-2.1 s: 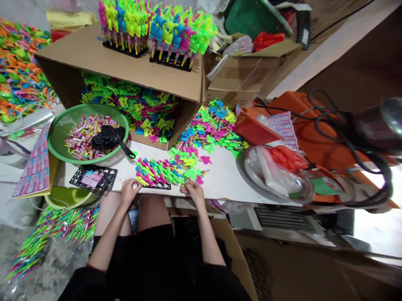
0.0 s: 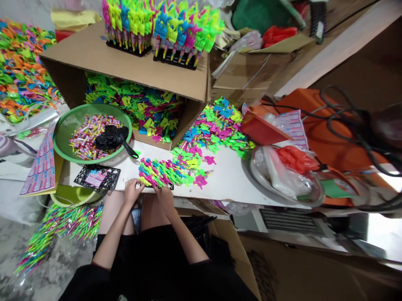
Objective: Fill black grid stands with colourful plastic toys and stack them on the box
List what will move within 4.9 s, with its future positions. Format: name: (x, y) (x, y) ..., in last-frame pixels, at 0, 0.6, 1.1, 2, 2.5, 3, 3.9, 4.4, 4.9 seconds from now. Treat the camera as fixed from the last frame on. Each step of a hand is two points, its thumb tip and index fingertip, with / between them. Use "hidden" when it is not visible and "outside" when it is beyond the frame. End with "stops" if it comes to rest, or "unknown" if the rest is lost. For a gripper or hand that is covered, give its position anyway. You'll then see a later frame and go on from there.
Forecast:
green plastic toy: hidden hidden (194, 174) (184, 196) (169, 188) (168, 187) (165, 184) hidden hidden
right hand: (155, 187)/(155, 189) (168, 191)/(165, 191) (194, 178)/(188, 171) (175, 194)/(174, 191) (164, 189)/(163, 185) (163, 189)/(162, 185) (162, 189)/(161, 185) (172, 188)/(169, 184) (210, 177)/(207, 173)

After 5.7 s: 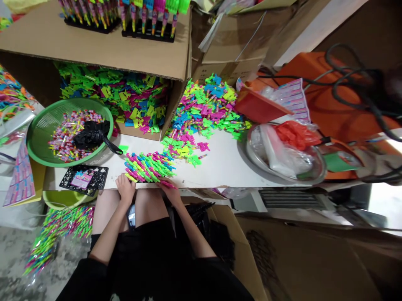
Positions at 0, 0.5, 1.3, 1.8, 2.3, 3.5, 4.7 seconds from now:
green plastic toy: (195, 161) (195, 161) (195, 161) (195, 161) (195, 161) (195, 161) (176, 183)
right hand: (159, 183)/(158, 180) (159, 182)/(156, 179) (180, 177)/(178, 174) (157, 183)/(157, 181) (158, 181)/(156, 180) (180, 176)/(176, 175) (167, 184)/(166, 181)

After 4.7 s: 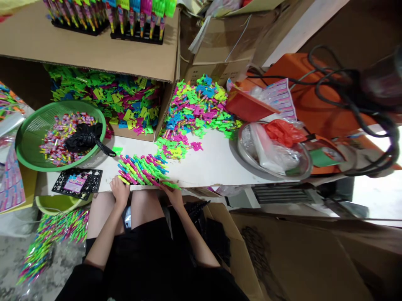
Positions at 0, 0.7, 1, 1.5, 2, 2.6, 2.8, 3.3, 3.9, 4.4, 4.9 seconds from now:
black grid stand filled with toys: (141, 171) (142, 172) (142, 172) (140, 173) (142, 174) (142, 175) (141, 175) (141, 175) (141, 175) (142, 176) (137, 192)
green plastic toy: (170, 184) (166, 185) (161, 181) hidden hidden hidden hidden hidden hidden hidden hidden
left hand: (125, 181)/(124, 180) (126, 180)/(124, 180) (125, 181)/(123, 180) (123, 186)/(122, 184) (123, 187)/(122, 186) (123, 188)/(122, 187) (123, 188)/(122, 186) (124, 187)/(122, 186) (124, 188)/(122, 186) (123, 188)/(122, 187) (120, 205)/(118, 199)
right hand: (161, 186)/(161, 182) (159, 185)/(158, 182) (157, 185)/(156, 179) (156, 185)/(155, 180) (156, 186)/(156, 184) (158, 182)/(158, 185) (158, 182)/(156, 183) (158, 183)/(155, 180) (157, 187)/(155, 182) (156, 186)/(154, 183) (152, 203)/(152, 194)

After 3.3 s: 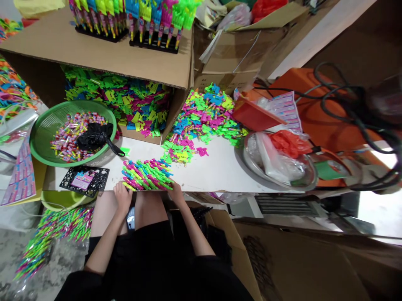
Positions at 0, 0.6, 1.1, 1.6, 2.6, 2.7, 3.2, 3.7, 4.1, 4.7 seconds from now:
black grid stand filled with toys: (146, 176) (147, 176) (147, 177) (141, 194) (145, 35) (147, 32) (151, 29) (156, 23) (158, 20) (158, 20)
black grid stand with pink label: (84, 179) (84, 179) (84, 179) (84, 179) (84, 179) (84, 179) (84, 179) (84, 179) (83, 178) (111, 179)
left hand: (129, 187)/(128, 186) (129, 187)/(128, 185) (128, 188)/(128, 186) (125, 204)/(123, 197) (114, 58)/(116, 63) (115, 58)/(116, 62) (128, 51)/(124, 51) (129, 44)/(123, 40) (91, 167)/(89, 158) (116, 200)/(126, 186)
right hand: (164, 184)/(161, 182) (163, 188)/(161, 184) (161, 188)/(159, 184) (158, 204)/(157, 196) (171, 63)/(165, 63) (170, 64)/(165, 65) (172, 58)/(169, 61) (185, 46)/(183, 45) (185, 132)/(187, 129) (174, 167)/(176, 160)

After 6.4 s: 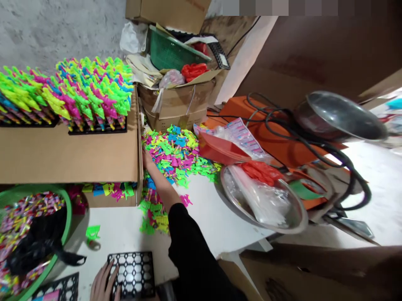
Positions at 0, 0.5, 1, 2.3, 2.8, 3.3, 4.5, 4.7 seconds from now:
black grid stand: (131, 274) (127, 272) (124, 269) (124, 289) (125, 289) (119, 289) (123, 285) (124, 284)
green plastic toy: hidden hidden hidden (92, 293) (92, 288) (83, 298) (88, 295) (88, 294)

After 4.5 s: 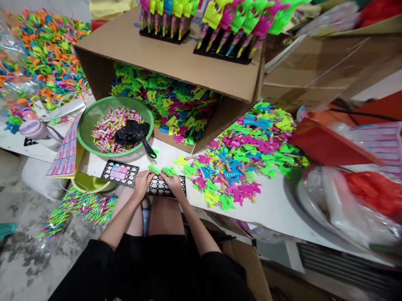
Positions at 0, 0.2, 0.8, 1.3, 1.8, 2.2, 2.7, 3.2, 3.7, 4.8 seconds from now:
green plastic toy: (169, 171) (169, 172) (160, 168) (160, 172) stops
green plastic toy: hidden hidden hidden hidden hidden (179, 175) (169, 171) (166, 176) stops
left hand: (154, 174)/(153, 172) (154, 174)/(153, 172) (153, 173)/(152, 172) (153, 173)/(151, 170) (158, 175)/(153, 175) (158, 175)/(153, 175) (158, 176)/(154, 176) (157, 176)/(152, 176) (156, 177)/(152, 176) (158, 182)/(154, 181)
right hand: (160, 173)/(160, 176) (160, 174)/(160, 176) (157, 170)/(155, 170) (209, 181)/(201, 174) (209, 174)/(206, 171) (168, 175)/(167, 175) (164, 174)/(162, 171) (192, 173)/(188, 169) (202, 178)/(200, 176) unknown

